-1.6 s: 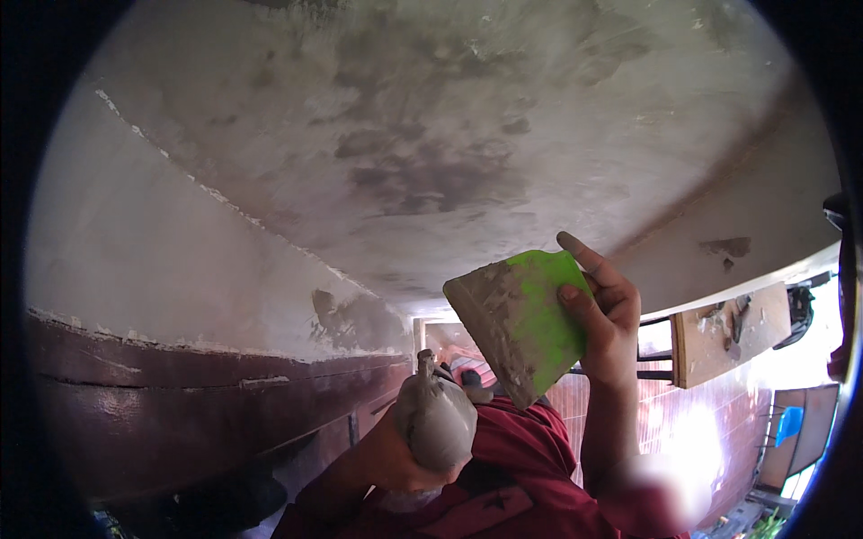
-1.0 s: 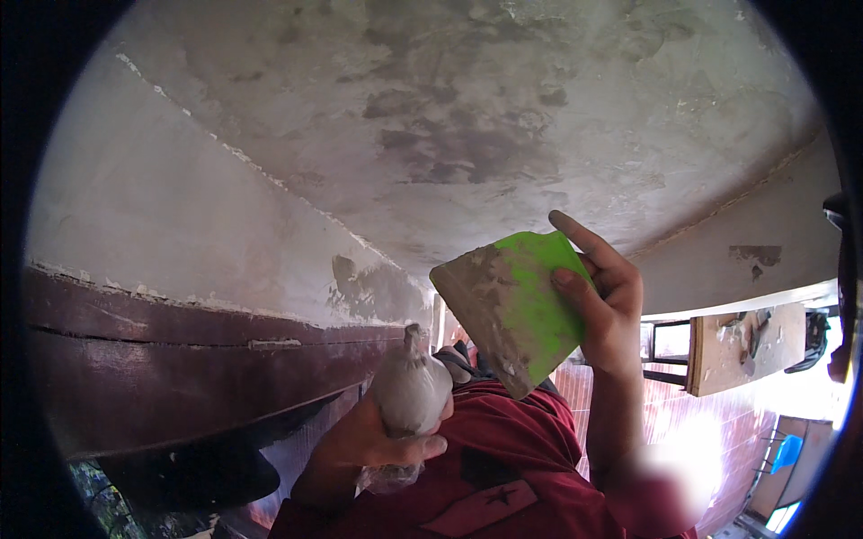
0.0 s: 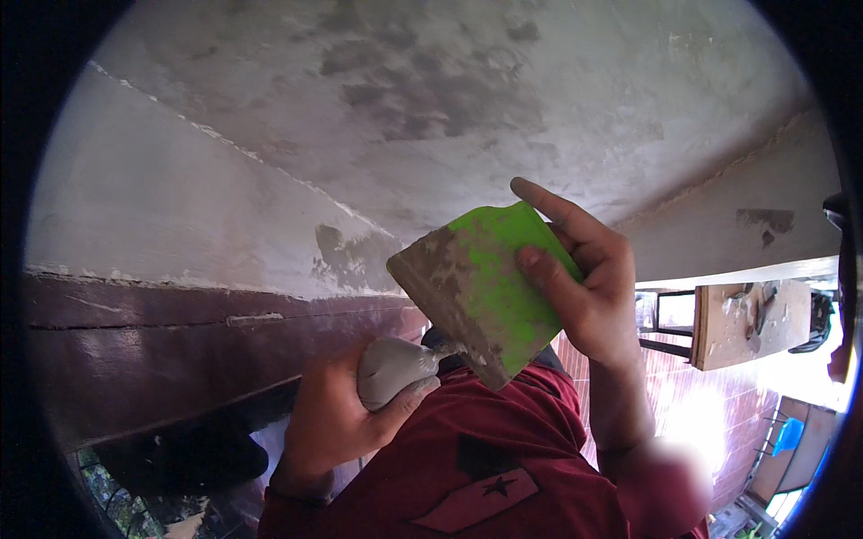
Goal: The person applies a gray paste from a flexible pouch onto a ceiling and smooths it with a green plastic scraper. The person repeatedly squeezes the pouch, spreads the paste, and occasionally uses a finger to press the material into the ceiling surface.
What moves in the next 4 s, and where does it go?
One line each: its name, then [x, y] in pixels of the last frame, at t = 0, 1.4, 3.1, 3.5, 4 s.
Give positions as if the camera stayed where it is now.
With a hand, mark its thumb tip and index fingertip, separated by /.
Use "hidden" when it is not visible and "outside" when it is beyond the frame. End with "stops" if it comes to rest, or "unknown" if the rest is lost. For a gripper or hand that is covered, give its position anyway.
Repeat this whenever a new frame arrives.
green plastic scraper: [485, 286] [526, 295] [507, 303] [475, 305] [426, 268]
plastic pouch of gray paste: [394, 372] [382, 322] [385, 347] [349, 339] [321, 342]
left hand: [432, 387]/[408, 358] [410, 327]/[386, 305] [409, 360]/[386, 338] [375, 346]/[362, 321] [346, 346]/[350, 334]
right hand: [527, 254]/[516, 189] [562, 266]/[552, 207] [545, 273]/[538, 208] [513, 267]/[504, 211] [475, 226]/[476, 167]

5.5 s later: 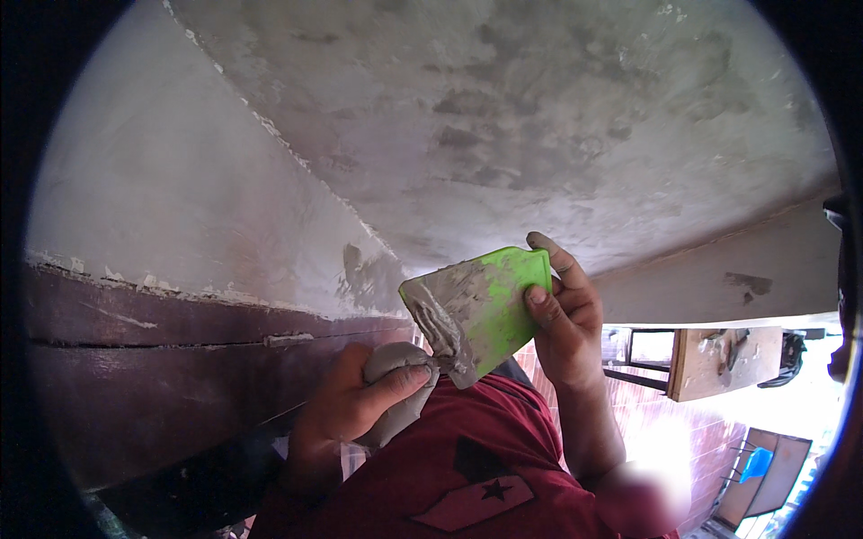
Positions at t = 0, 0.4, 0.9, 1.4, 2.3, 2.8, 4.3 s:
green plastic scraper: [476, 310] [481, 297] [493, 280] [492, 293] [562, 259] [654, 148] outside
plastic pouch of gray paste: [399, 379] [410, 388] [414, 381] [427, 370] [401, 322] [413, 277] [431, 314]
left hand: [423, 368]/[429, 376] [443, 392]/[437, 396] [447, 382]/[436, 391] [452, 388]/[430, 365] [439, 322]/[406, 300] [448, 287]/[438, 266] [463, 328]/[457, 314]
right hand: [533, 289]/[528, 237] [534, 274]/[528, 233] [543, 257]/[537, 221] [534, 269]/[526, 241] [603, 267]/[584, 239] [705, 195]/[698, 148] outside

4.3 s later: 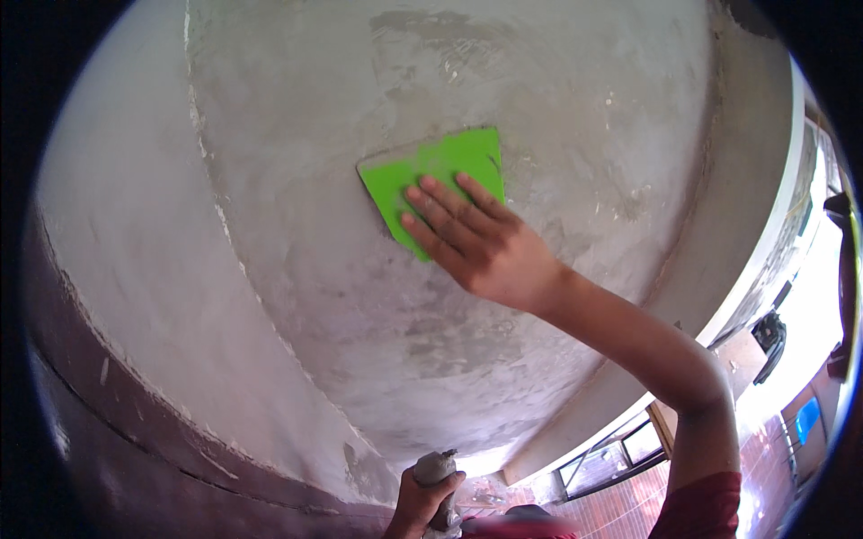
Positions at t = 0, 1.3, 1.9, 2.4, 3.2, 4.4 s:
green plastic scraper: [434, 185] [440, 182] [510, 304] [495, 340] [462, 284] [475, 229]
plastic pouch of gray paste: [433, 473] [421, 475] [435, 485] [413, 476] [416, 476] [420, 471]
left hand: [461, 475]/[453, 468] [432, 486]/[444, 474] [446, 500]/[454, 492] [426, 488]/[434, 481] [429, 486]/[435, 482] [439, 483]/[443, 475]
right hand: [454, 253]/[417, 220] [459, 262]/[426, 225] [531, 333]/[534, 297] [535, 351]/[531, 316] [470, 335]/[435, 306] [499, 281]/[462, 264]

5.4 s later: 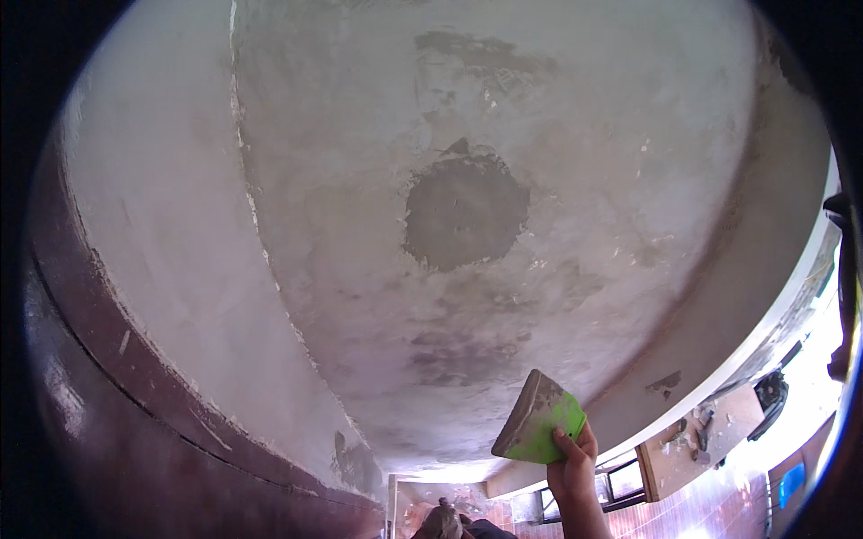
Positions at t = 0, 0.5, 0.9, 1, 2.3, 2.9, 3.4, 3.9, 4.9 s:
green plastic scraper: [538, 422] [509, 425] [483, 420] [482, 419] [469, 412] [469, 219] [471, 214] [521, 287] [498, 195]
plastic pouch of gray paste: [444, 521] [438, 510] [397, 491] [392, 488] [396, 525] [388, 513] [385, 510] [383, 507] [376, 505]
left hand: outside/[470, 508] [468, 531]/[451, 496] [423, 508]/[399, 472] [419, 508]/[402, 473] [428, 538]/[414, 522] [411, 525]/[398, 499] [407, 520]/[399, 492] [407, 517]/[400, 488] [396, 515]/[393, 493]
right hand: [555, 432]/[560, 407] [530, 431]/[527, 406] [508, 424]/[502, 398] [508, 425]/[502, 398] [497, 419]/[500, 389] [481, 271]/[442, 239] [486, 288]/[454, 261] [530, 333]/[500, 313] [507, 256]/[479, 200]

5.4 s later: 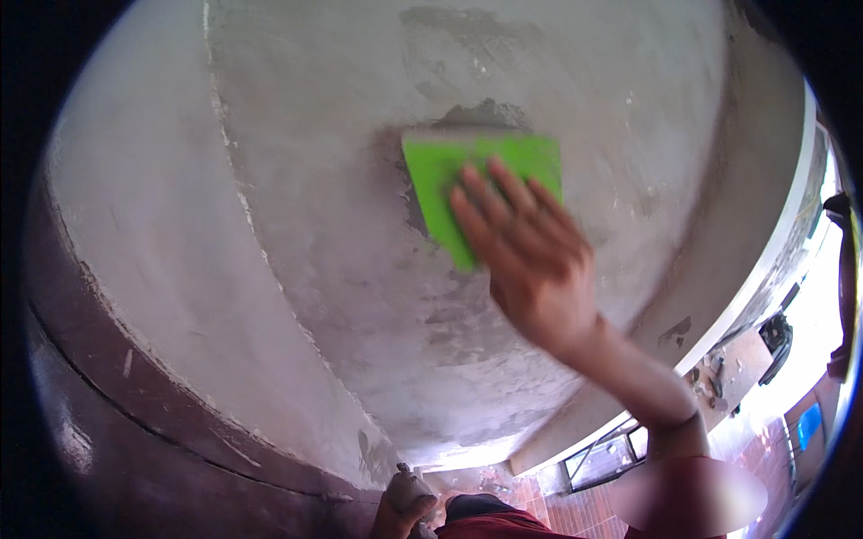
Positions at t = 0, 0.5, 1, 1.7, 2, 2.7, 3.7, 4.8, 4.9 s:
green plastic scraper: [480, 191] [476, 274] [501, 279] [514, 457] [512, 457] [472, 168] [518, 256] [470, 118] [462, 144]
plastic pouch of gray paste: [407, 493] [408, 496] [462, 488] hidden hidden [422, 498] [413, 497] [423, 485] [429, 482]
left hand: [429, 500]/[420, 483] [431, 499]/[418, 475] [481, 494]/[469, 479] [471, 520]/[479, 529] [467, 524]/[474, 530] [441, 498]/[430, 488] [433, 497]/[419, 479] [449, 491]/[440, 474] [451, 487]/[440, 467]
right hand: [509, 252]/[462, 204] [482, 317]/[457, 284] [518, 331]/[489, 306] [524, 459]/[516, 451] [522, 454]/[514, 449] [515, 225]/[471, 215] [543, 303]/[503, 294] [487, 169]/[438, 126] [471, 196]/[432, 153]

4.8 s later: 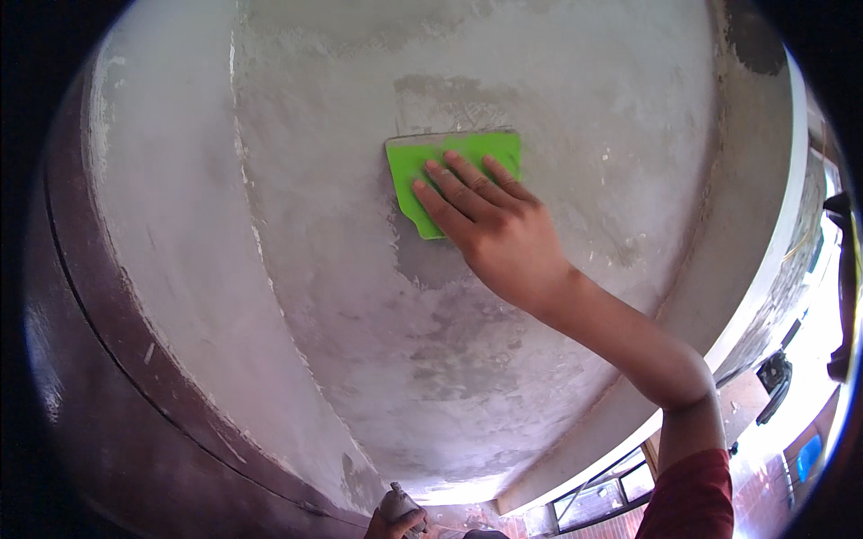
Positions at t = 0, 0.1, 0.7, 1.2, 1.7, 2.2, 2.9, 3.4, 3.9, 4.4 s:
green plastic scraper: [452, 179] [446, 201] [451, 295] [442, 267] [453, 224] [439, 281] [482, 146] [473, 327] [484, 135] [445, 316]
right hand: [465, 225]/[424, 186] [453, 247]/[419, 208] [478, 340]/[441, 300] [448, 316]/[423, 280] [495, 266]/[439, 223] [445, 327]/[421, 293] [503, 185]/[460, 144] [480, 369]/[455, 340] [504, 182]/[452, 129] [454, 362]/[425, 338]

